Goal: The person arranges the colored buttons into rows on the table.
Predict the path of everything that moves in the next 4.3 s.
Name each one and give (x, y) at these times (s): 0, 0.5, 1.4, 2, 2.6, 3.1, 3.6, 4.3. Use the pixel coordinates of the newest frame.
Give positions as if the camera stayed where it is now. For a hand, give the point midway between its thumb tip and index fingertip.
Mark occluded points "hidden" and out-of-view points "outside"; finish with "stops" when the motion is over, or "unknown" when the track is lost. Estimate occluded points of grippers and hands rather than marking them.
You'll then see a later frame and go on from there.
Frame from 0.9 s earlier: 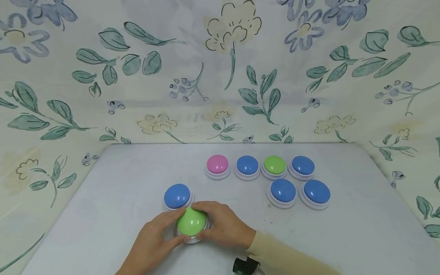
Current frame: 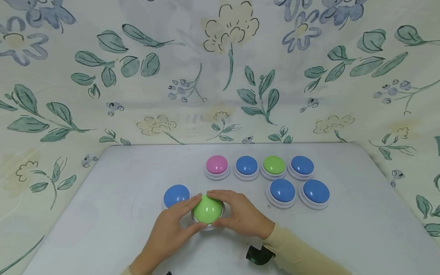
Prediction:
green push button: (208, 210) (216, 204) (230, 193) (239, 188) (245, 188) (249, 190) stops
left hand: (193, 209) (201, 203) (216, 192) (225, 186) (231, 186) (235, 188) stops
right hand: (198, 207) (206, 201) (220, 191) (230, 186) (235, 186) (238, 187) stops

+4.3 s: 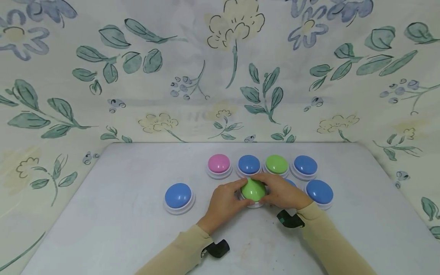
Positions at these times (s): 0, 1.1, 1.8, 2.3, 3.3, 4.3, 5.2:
left hand: (239, 189) (232, 189) (199, 192) (181, 190) (166, 191) stops
right hand: (242, 188) (235, 185) (215, 186) (196, 189) (177, 190) stops

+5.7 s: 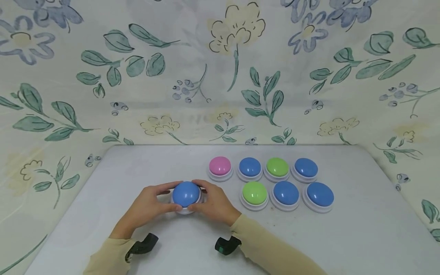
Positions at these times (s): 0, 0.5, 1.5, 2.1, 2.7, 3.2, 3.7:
blue push button: (186, 196) (191, 195) (203, 194) (211, 193) (216, 192) stops
left hand: (172, 194) (177, 193) (189, 193) (197, 193) (202, 191) stops
right hand: (180, 192) (184, 191) (196, 191) (204, 189) (208, 187) stops

